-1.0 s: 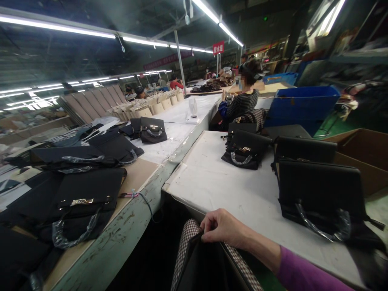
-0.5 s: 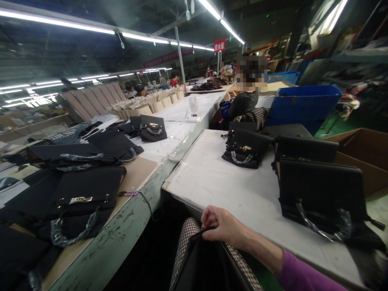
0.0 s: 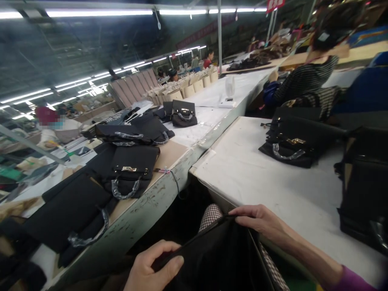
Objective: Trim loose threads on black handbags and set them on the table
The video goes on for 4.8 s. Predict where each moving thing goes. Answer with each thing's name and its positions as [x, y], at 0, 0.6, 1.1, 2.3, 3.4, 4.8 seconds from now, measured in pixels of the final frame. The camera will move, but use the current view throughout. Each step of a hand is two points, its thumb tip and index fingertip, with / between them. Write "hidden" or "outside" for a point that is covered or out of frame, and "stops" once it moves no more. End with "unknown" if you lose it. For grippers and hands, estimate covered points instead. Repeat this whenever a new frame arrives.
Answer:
black handbag: [215, 260] [225, 266] [233, 265] [247, 259] [250, 251] [239, 254]
right hand: [234, 218]/[227, 217] [246, 222]/[240, 222] [242, 223]/[236, 223] [250, 231]/[241, 226] [254, 230]/[246, 225] [232, 223]/[221, 222]

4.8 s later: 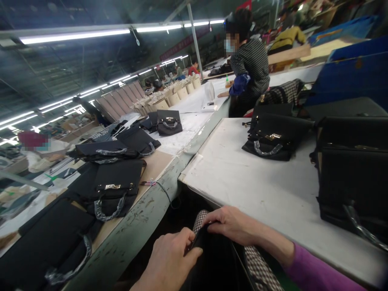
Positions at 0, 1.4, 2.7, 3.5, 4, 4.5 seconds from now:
black handbag: [217, 263] [211, 289] [214, 289] [217, 268] [222, 274] [203, 271]
left hand: [196, 248]/[197, 248] [199, 245]/[194, 258] [172, 290]/outside [191, 255]/[189, 262] unknown
right hand: [210, 231]/[199, 231] [204, 242]/[199, 240] [205, 247]/[203, 248] [209, 231]/[205, 234] [207, 226]/[203, 229] [200, 227]/[197, 233]

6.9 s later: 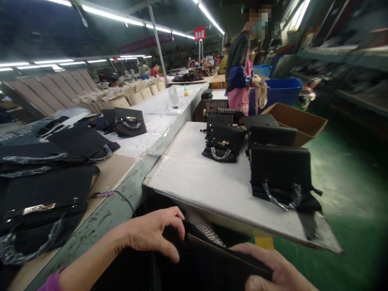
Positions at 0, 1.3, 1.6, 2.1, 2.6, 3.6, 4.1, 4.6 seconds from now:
black handbag: [206, 268] [224, 261] [228, 265] [230, 265] [224, 261] [213, 259] [202, 251] [207, 251]
left hand: [179, 259]/[184, 242] [198, 241]/[196, 237] [224, 253]/[222, 252] [227, 252]/[222, 253] [216, 238]/[213, 242] [213, 241]/[208, 241] [199, 225]/[198, 228] [199, 225]/[198, 229]
right hand: [241, 289]/[225, 257] [247, 251]/[235, 244] [246, 258]/[236, 240] [246, 254]/[246, 254] [241, 245]/[244, 252] [234, 244]/[223, 243] unknown

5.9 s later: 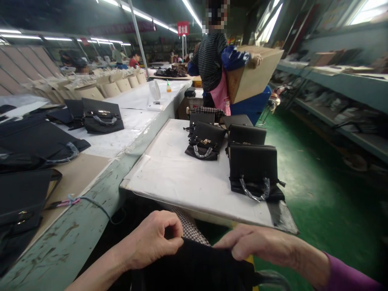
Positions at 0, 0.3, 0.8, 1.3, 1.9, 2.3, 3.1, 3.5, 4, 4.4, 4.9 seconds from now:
black handbag: [197, 268] [175, 266] [163, 252] [163, 250] [155, 248] [154, 248] [157, 246] [158, 245] [157, 247] [154, 249] [152, 248]
left hand: [178, 239]/[177, 244] [172, 240]/[173, 242] [164, 228]/[160, 231] [164, 224]/[160, 229] [153, 229]/[148, 222] [147, 231]/[147, 228] [149, 230]/[149, 231] [149, 224]/[149, 229] [148, 226]/[149, 231] [146, 229]/[144, 232] [139, 232]/[139, 236]

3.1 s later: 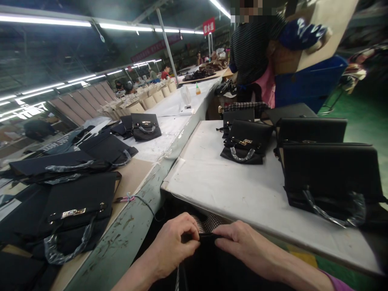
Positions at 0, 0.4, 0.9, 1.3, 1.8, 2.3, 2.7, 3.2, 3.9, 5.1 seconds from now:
black handbag: [207, 267] [208, 265] [207, 267] [203, 268] [202, 267] [201, 270] [202, 277] [205, 285] [207, 276] hidden
left hand: [196, 244]/[198, 246] [196, 237]/[197, 243] [195, 239]/[196, 245] [193, 242]/[191, 244] [186, 244]/[188, 249] [186, 246]/[187, 251] [184, 250]/[189, 252] [191, 261]/[205, 259] [189, 252]/[188, 257] unknown
right hand: [219, 242]/[225, 253] [220, 243]/[226, 255] [217, 245]/[220, 258] [205, 246]/[198, 238] [204, 241]/[197, 240] [198, 246]/[193, 252] [202, 244]/[195, 250] [206, 250]/[195, 263] [211, 246]/[203, 243] unknown

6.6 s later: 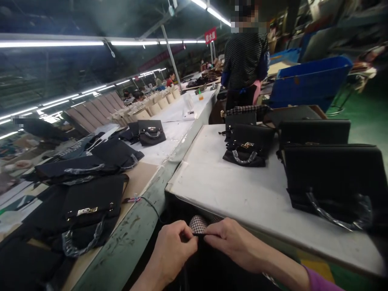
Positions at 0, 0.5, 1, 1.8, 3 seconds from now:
black handbag: [212, 268] [201, 268] [200, 270] [197, 265] [201, 280]
left hand: [195, 237]/[192, 245] [190, 241]/[187, 241] [188, 245]/[188, 245] [180, 245]/[187, 249] [180, 255]/[186, 254]
right hand: [208, 239]/[223, 247] [204, 242]/[219, 252] [195, 248]/[190, 250] [192, 243]/[199, 251] [203, 260]/[199, 256]

